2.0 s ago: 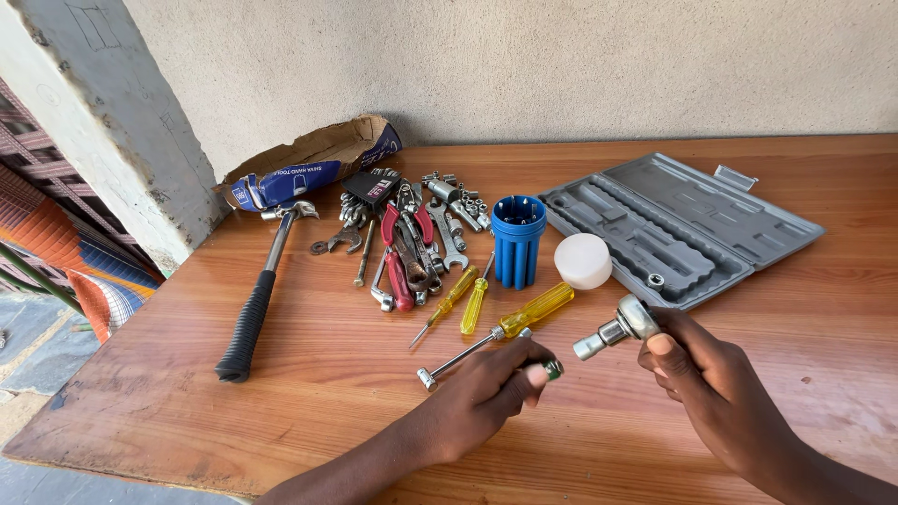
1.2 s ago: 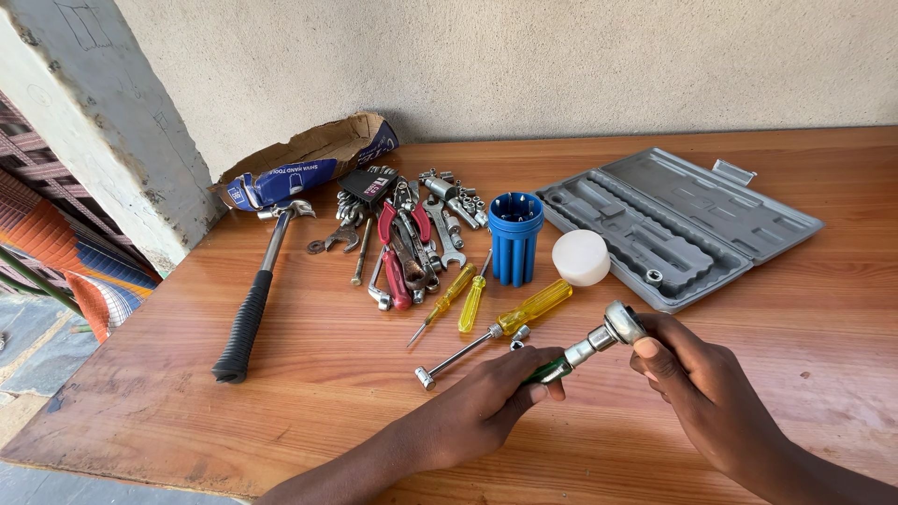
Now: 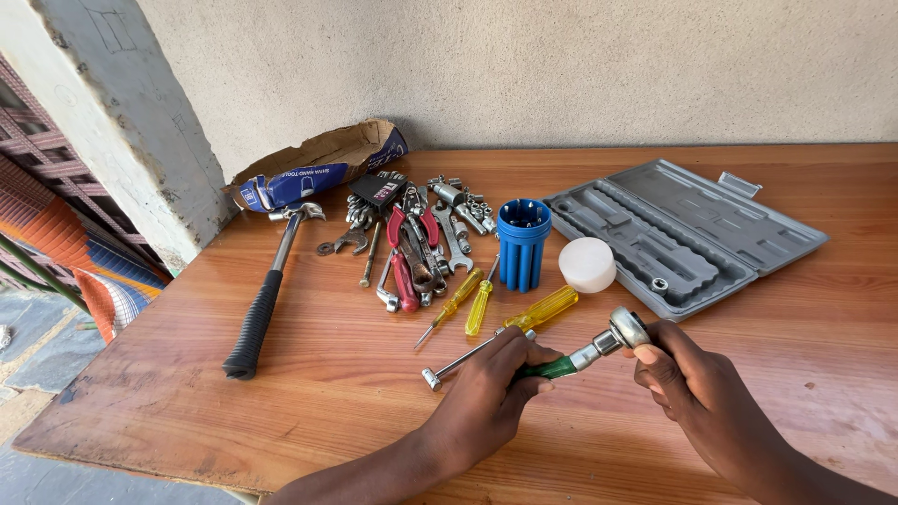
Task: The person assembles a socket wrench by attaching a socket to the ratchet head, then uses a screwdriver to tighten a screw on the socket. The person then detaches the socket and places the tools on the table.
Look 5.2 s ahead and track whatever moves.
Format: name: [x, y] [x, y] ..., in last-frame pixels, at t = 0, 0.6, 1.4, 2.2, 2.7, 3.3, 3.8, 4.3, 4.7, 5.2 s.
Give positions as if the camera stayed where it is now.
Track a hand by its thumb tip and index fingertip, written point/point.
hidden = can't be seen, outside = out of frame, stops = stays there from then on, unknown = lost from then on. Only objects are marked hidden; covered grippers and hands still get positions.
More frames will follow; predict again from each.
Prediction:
chrome ratchet wrench with socket: [629, 330] [626, 330] [631, 333] [629, 333] [628, 338] [636, 339] [629, 342] [628, 342] [623, 350] [628, 352]
green-handled screwdriver: [533, 372] [528, 365] [530, 367] [530, 366] [531, 376] [534, 378] [534, 382] [528, 380] [524, 386] [526, 391]
left hand: [544, 383]/[549, 361] [538, 384]/[534, 340] [524, 383]/[535, 347] [526, 382]/[524, 353] [543, 374]/[532, 385] [524, 392]/[525, 370] [542, 401]/[542, 371] [551, 377]/[545, 378] [559, 397]/[543, 381] [556, 398]/[543, 387]
right hand: [638, 343]/[626, 354] [633, 336]/[617, 373] [642, 340]/[623, 377] [638, 342]/[620, 376] [637, 347]/[625, 378] [644, 342]/[628, 381] [640, 349]/[623, 383] [639, 355]/[623, 380] [625, 373]/[620, 382] [631, 374]/[625, 384]

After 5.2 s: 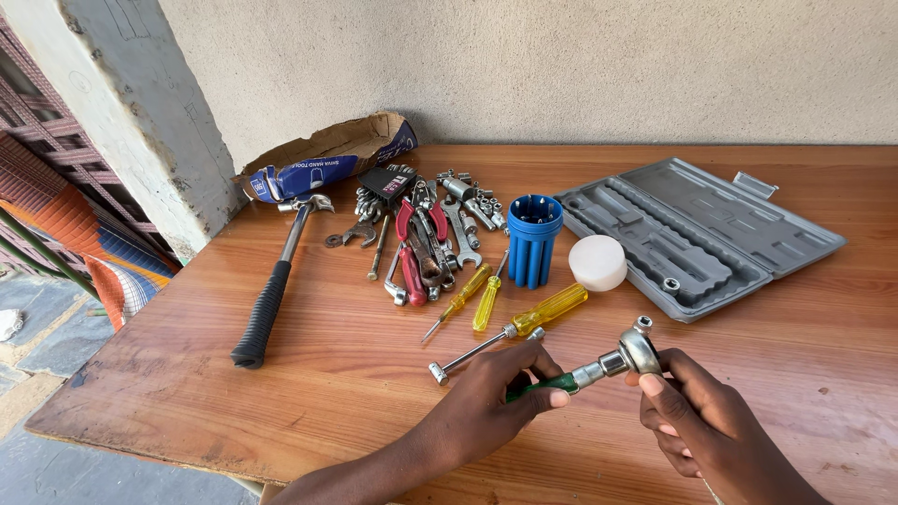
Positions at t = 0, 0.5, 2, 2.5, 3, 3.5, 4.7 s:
chrome ratchet wrench with socket: [640, 353] [641, 355] [645, 369] [650, 366] [672, 389] [683, 416] [665, 388]
green-handled screwdriver: [536, 390] [536, 391] [538, 407] [540, 407] [542, 422] [545, 411] [545, 410]
left hand: [567, 398]/[553, 387] [567, 401]/[548, 386] [559, 406]/[557, 394] [549, 405]/[551, 386] [560, 412]/[549, 384] [556, 433]/[561, 402] [563, 427]/[564, 403]
right hand: [643, 376]/[636, 386] [640, 381]/[633, 380] [649, 390]/[628, 411] [652, 389]/[636, 394] [678, 424]/[676, 392] [700, 451]/[695, 386] [667, 425]/[669, 387]

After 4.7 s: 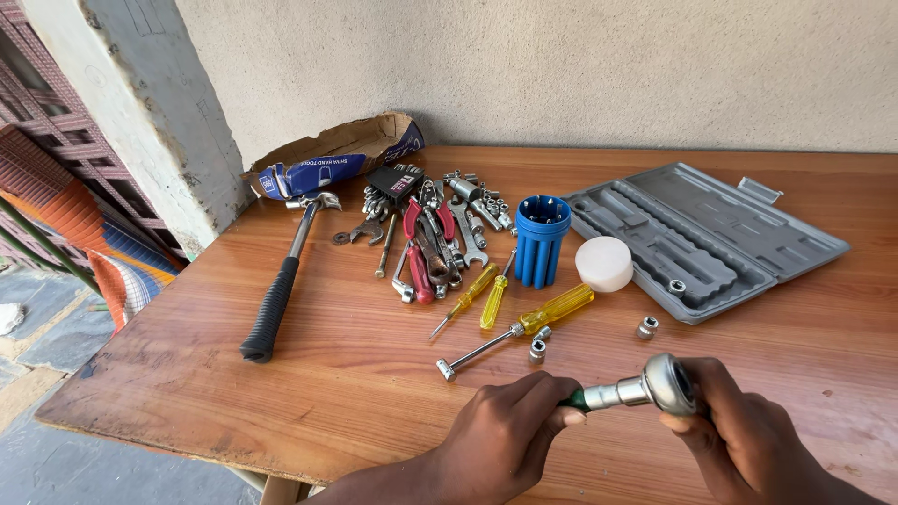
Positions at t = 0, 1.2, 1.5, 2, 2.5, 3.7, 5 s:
chrome ratchet wrench with socket: [668, 384] [670, 411] [680, 434] [667, 379] [657, 367] [643, 353] [649, 360]
green-handled screwdriver: [553, 403] [557, 434] [561, 455] [557, 402] [555, 404] [546, 390] [548, 401]
left hand: [570, 419]/[571, 396] [581, 435]/[583, 430] [589, 435]/[576, 478] [573, 397]/[569, 408] [582, 419]/[566, 397] [562, 398]/[550, 386] [572, 413]/[567, 376]
right hand: [669, 420]/[671, 383] [693, 433]/[674, 383] [691, 440]/[677, 395] [669, 405]/[666, 360] [649, 398]/[652, 357] [638, 380]/[638, 364] [640, 390]/[644, 361]

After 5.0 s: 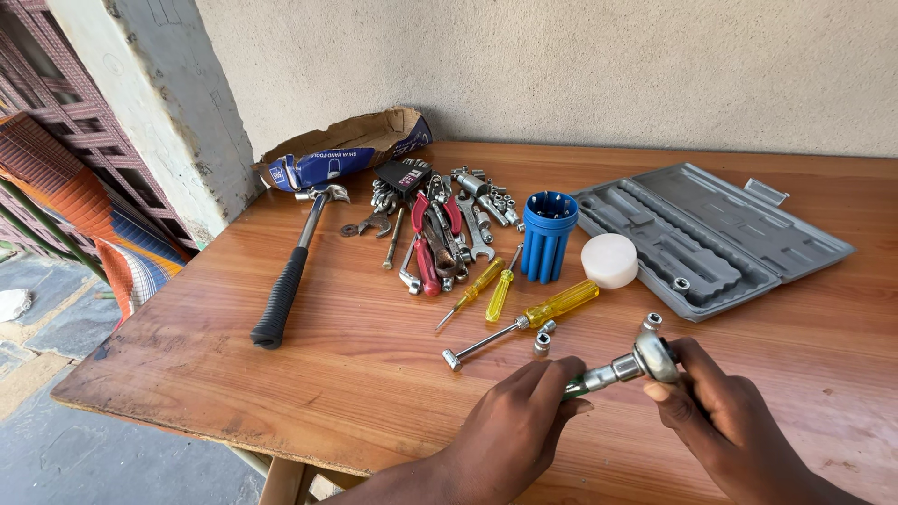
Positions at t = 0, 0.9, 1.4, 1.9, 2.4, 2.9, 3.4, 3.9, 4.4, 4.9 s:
green-handled screwdriver: [554, 394] [559, 390] [556, 385] [564, 399] [565, 408] [567, 412] [562, 410] stops
left hand: [578, 406]/[574, 370] [586, 399]/[565, 367] [585, 387]/[558, 360] [589, 409]/[572, 375] [580, 385]/[569, 410] [594, 421]/[580, 423] [586, 422]/[580, 415] [588, 421]/[583, 413] [584, 424]/[576, 407] [582, 421]/[566, 407]
right hand: [646, 388]/[650, 359] [653, 376]/[658, 339] [646, 371]/[654, 344] [651, 381]/[650, 356] [647, 395]/[652, 368] [652, 391]/[659, 352] [658, 401]/[662, 369] [665, 401]/[665, 369] [659, 397]/[657, 359] [656, 396]/[658, 356]

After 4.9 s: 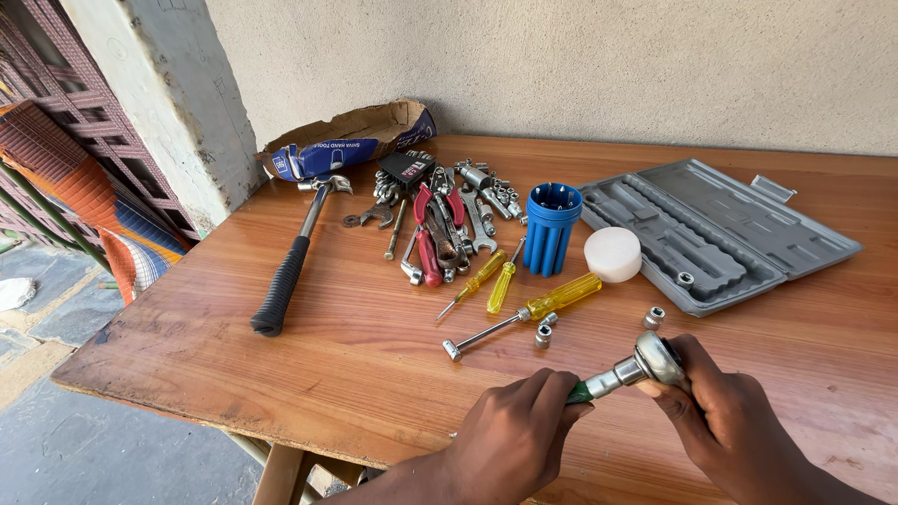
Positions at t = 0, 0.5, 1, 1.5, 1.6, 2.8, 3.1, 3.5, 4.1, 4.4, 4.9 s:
chrome ratchet wrench with socket: [659, 361] [654, 354] [655, 338] [645, 341] [653, 333] [597, 394] [591, 401] [581, 399] [579, 399] [584, 401] [597, 409]
green-handled screwdriver: [554, 403] [551, 401] [552, 388] [545, 368] [549, 366] [533, 348] [543, 338] [519, 318] [517, 307] [518, 322] [504, 322]
left hand: [578, 413]/[562, 399] [569, 402]/[557, 377] [564, 372]/[555, 352] [578, 343]/[565, 355] [566, 356]/[558, 358] [568, 359]/[542, 341] [552, 355]/[561, 338] [540, 330]/[538, 308] [546, 315]/[529, 294] [535, 328]/[529, 315] [539, 314]/[518, 292]
right hand: [653, 390]/[655, 350] [647, 383]/[649, 339] [638, 367]/[642, 342] [626, 369]/[640, 351] [638, 360]/[646, 340] [616, 414]/[612, 379] [611, 418]/[605, 385] [604, 421]/[601, 387] [588, 439]/[571, 369] [603, 429]/[575, 402] [604, 435]/[601, 416]

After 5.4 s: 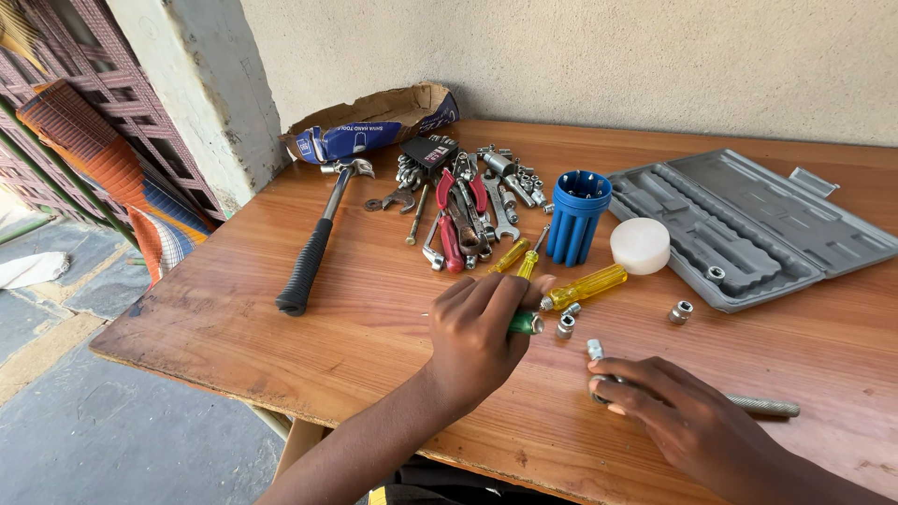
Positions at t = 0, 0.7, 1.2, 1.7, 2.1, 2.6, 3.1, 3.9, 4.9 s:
chrome ratchet wrench with socket: [605, 389] [613, 387] [613, 387] [613, 387] [613, 387] [613, 387] [613, 387] [628, 390] [641, 390]
green-handled screwdriver: [511, 321] [493, 304] [471, 226] [468, 267] [508, 289] [497, 281] [478, 238] [443, 220] [501, 253]
lime-yellow screwdriver: [529, 262] [529, 262] [529, 262] [529, 262] [529, 262] [529, 262] [522, 233] [504, 223] [589, 290]
left hand: [529, 295]/[524, 304] [514, 277]/[506, 284] [484, 235]/[482, 224] [499, 280]/[480, 267] [551, 301]/[515, 287] [535, 284]/[499, 286] [507, 235]/[491, 262] [477, 222]/[464, 250] [539, 265]/[536, 257]
right hand: [632, 418]/[598, 385] [636, 419]/[599, 380] [616, 432]/[602, 387] [608, 423]/[603, 379] [612, 422]/[601, 377] [612, 424]/[604, 380] [633, 402]/[625, 353] [617, 415]/[609, 345] [633, 396]/[622, 337]

